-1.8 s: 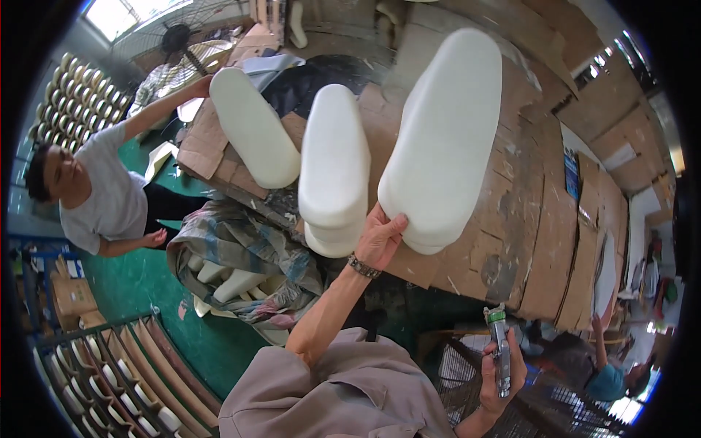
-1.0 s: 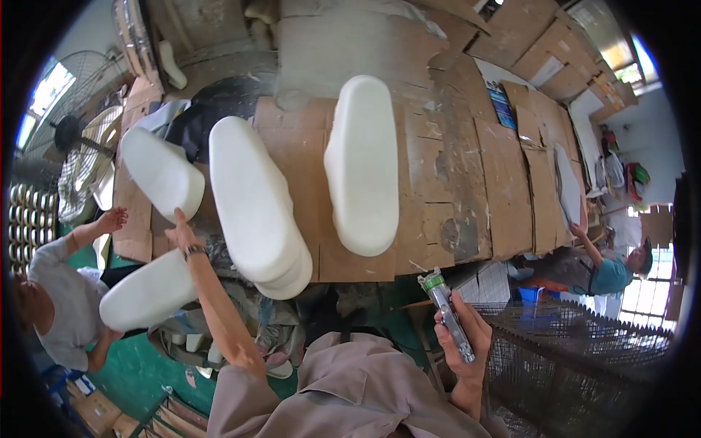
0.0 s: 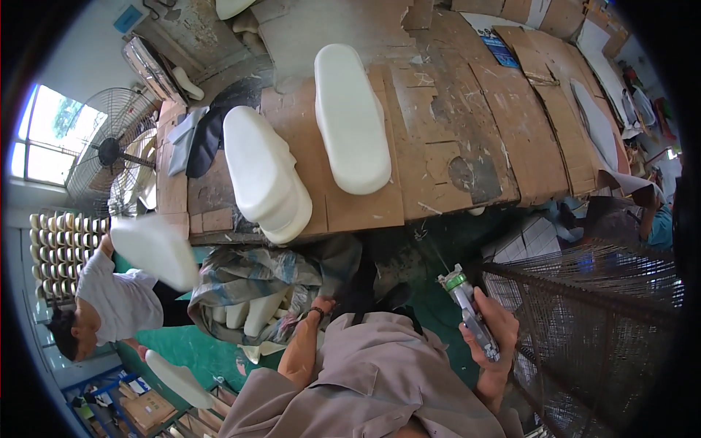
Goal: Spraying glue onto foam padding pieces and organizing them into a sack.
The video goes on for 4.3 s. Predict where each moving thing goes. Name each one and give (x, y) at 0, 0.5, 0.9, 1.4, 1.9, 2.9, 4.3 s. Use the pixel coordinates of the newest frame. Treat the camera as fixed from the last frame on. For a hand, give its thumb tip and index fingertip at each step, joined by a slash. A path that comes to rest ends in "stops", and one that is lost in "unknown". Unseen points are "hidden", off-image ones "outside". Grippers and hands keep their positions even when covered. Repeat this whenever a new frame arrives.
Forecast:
metal glue spray gun with green ring: (471, 312) (483, 333) (489, 336) (492, 272) (443, 223) (409, 212) (463, 277)
white foam seat pad: (352, 118) (352, 118) (352, 118) (351, 117) (332, 110) (274, 93) (185, 183)
cream foam seat pad: hidden hidden hidden hidden hidden (328, 103) (364, 116)
left hand: (335, 301)/(334, 300) (343, 278)/(343, 271) (339, 195)/(342, 191) (346, 172)/(347, 167) (339, 152)/(337, 147) (272, 138)/(270, 130) (369, 163)/(358, 166)
right hand: (467, 322)/(484, 284) (472, 348)/(486, 316) (477, 352)/(489, 319) (476, 282)/(497, 245) (431, 236)/(442, 194) (402, 223)/(407, 187) (457, 287)/(469, 253)

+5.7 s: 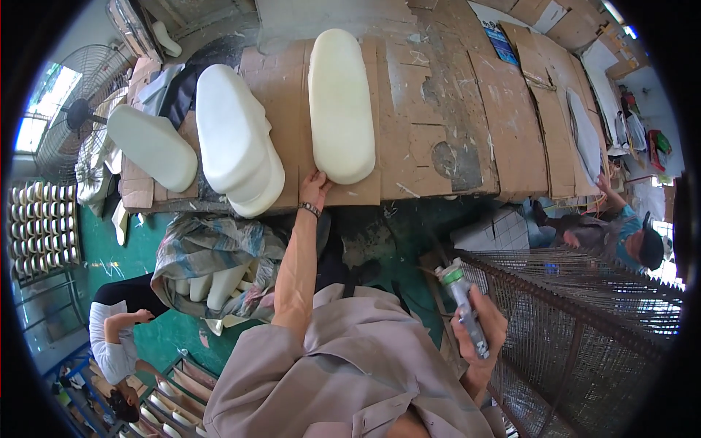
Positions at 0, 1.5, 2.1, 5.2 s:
metal glue spray gun with green ring: (466, 308) (455, 233) (375, 209) (453, 295)
cream foam seat pad: (342, 106) (313, 66) (160, 122) hidden
white foam seat pad: (231, 128) (231, 128) (231, 128) (338, 94)
white foam seat pad: (253, 189) (253, 189) (253, 189) (346, 186)
left hand: (322, 172)/(322, 164) (298, 119)/(295, 103) (167, 147)/(174, 143) (321, 156)/(318, 147)
right hand: (455, 320)/(471, 285) (440, 245)/(457, 204) (370, 223)/(374, 181) (433, 313)/(456, 271)

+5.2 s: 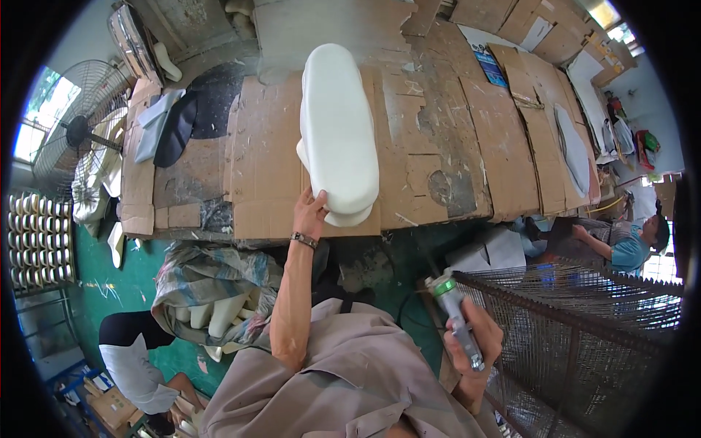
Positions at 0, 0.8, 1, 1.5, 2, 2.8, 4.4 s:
metal glue spray gun with green ring: (458, 319) (458, 347) (460, 352) (494, 335) (471, 267) (401, 229) (468, 315)
white foam seat pad: (340, 128) (340, 128) (340, 128) (339, 128) (332, 119) (158, 166) (158, 173)
white foam seat pad: (348, 218) (349, 204) (349, 204) (349, 204) (349, 204) (349, 204) (350, 136)
left hand: (324, 190)/(320, 180) (321, 195)/(320, 184) (321, 195)/(320, 183) (318, 193)/(319, 183) (322, 153)/(322, 140) (176, 196)/(183, 190) (353, 213)/(330, 211)
right hand: (441, 335)/(460, 297) (453, 354)/(467, 322) (454, 366)/(466, 333) (479, 348)/(496, 318) (458, 280)/(471, 241) (402, 246)/(399, 208) (456, 326)/(474, 296)

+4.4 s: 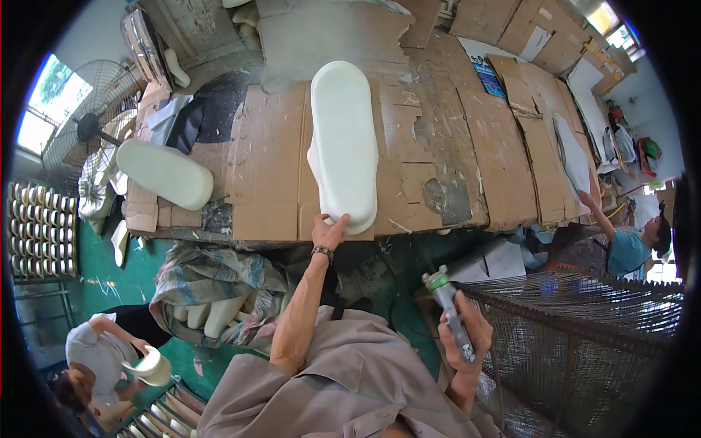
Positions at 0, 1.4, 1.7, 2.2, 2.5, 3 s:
metal glue spray gun with green ring: (451, 313) (472, 341) (458, 316) (408, 263) (392, 242) (412, 259)
white foam seat pad: (344, 142) (343, 149) (336, 148) (214, 109) (193, 121) (200, 128)
white foam seat pad: (346, 221) (346, 221) (346, 221) (346, 221) (346, 221) (346, 163)
left hand: (347, 218)/(326, 216) (352, 213)/(342, 216) (353, 194)/(333, 197) (257, 159)/(251, 155) (213, 159)/(209, 159) (339, 220)/(323, 211)
right hand: (439, 325)/(456, 293) (459, 351)/(475, 323) (451, 326)/(460, 298) (405, 274)/(408, 241) (393, 259)/(391, 220) (405, 273)/(413, 237)

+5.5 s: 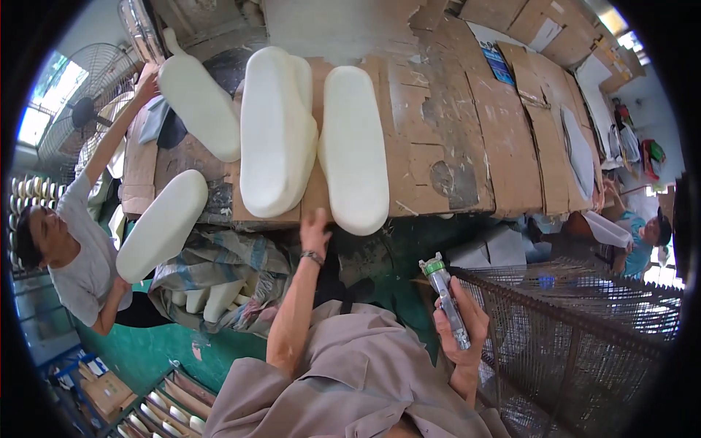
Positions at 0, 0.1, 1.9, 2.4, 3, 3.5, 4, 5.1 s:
metal glue spray gun with green ring: (447, 300) (451, 301) (474, 369) (446, 309) (384, 254) (383, 265) (424, 290) (428, 334)
white foam seat pad: (355, 148) (354, 149) (359, 145) (347, 99) (168, 142) (172, 151) stops
white foam seat pad: (272, 131) (272, 131) (272, 131) (272, 131) (272, 131) (285, 126) (316, 132) (301, 140)
white foam seat pad: (303, 126) (303, 126) (303, 126) (303, 126) (303, 126) (318, 118) (350, 134) (342, 134)
left hand: (309, 209)/(306, 209) (339, 213)/(331, 208) (325, 200)/(331, 197) (320, 187)/(321, 166) (175, 178)/(181, 172) (288, 184)/(275, 175) (325, 188)/(310, 183) (287, 203)/(295, 200)
right hand: (438, 311)/(452, 279) (442, 313)/(456, 281) (461, 377)/(480, 352) (433, 320)/(453, 282) (379, 268)/(386, 232) (381, 277)/(386, 240) (416, 302)/(430, 267) (418, 349)/(432, 315)

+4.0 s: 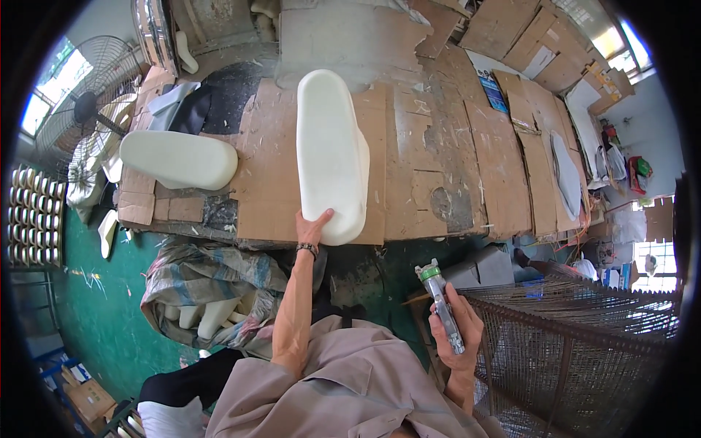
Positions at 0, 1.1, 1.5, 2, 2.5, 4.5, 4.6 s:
metal glue spray gun with green ring: (441, 306) (444, 345) (443, 355) (454, 353) (458, 337) (443, 328) (448, 326)
white foam seat pad: (331, 155) (320, 164) (317, 166) (317, 168) (311, 166) (168, 356) (168, 356)
white foam seat pad: (360, 159) (354, 159) (354, 158) (354, 160) (353, 156) (328, 164) (328, 163)
left hand: (333, 211)/(316, 204) (294, 223)/(302, 221) (293, 223)/(301, 220) (293, 222)/(301, 219) (295, 220)/(302, 224) (312, 217)/(313, 213) (312, 216)/(312, 212)
right hand: (433, 317)/(447, 285) (435, 359)/(447, 328) (432, 371)/(441, 340) (446, 363)/(458, 333) (446, 349)/(459, 313) (433, 341)/(447, 307) (436, 339)/(450, 307)

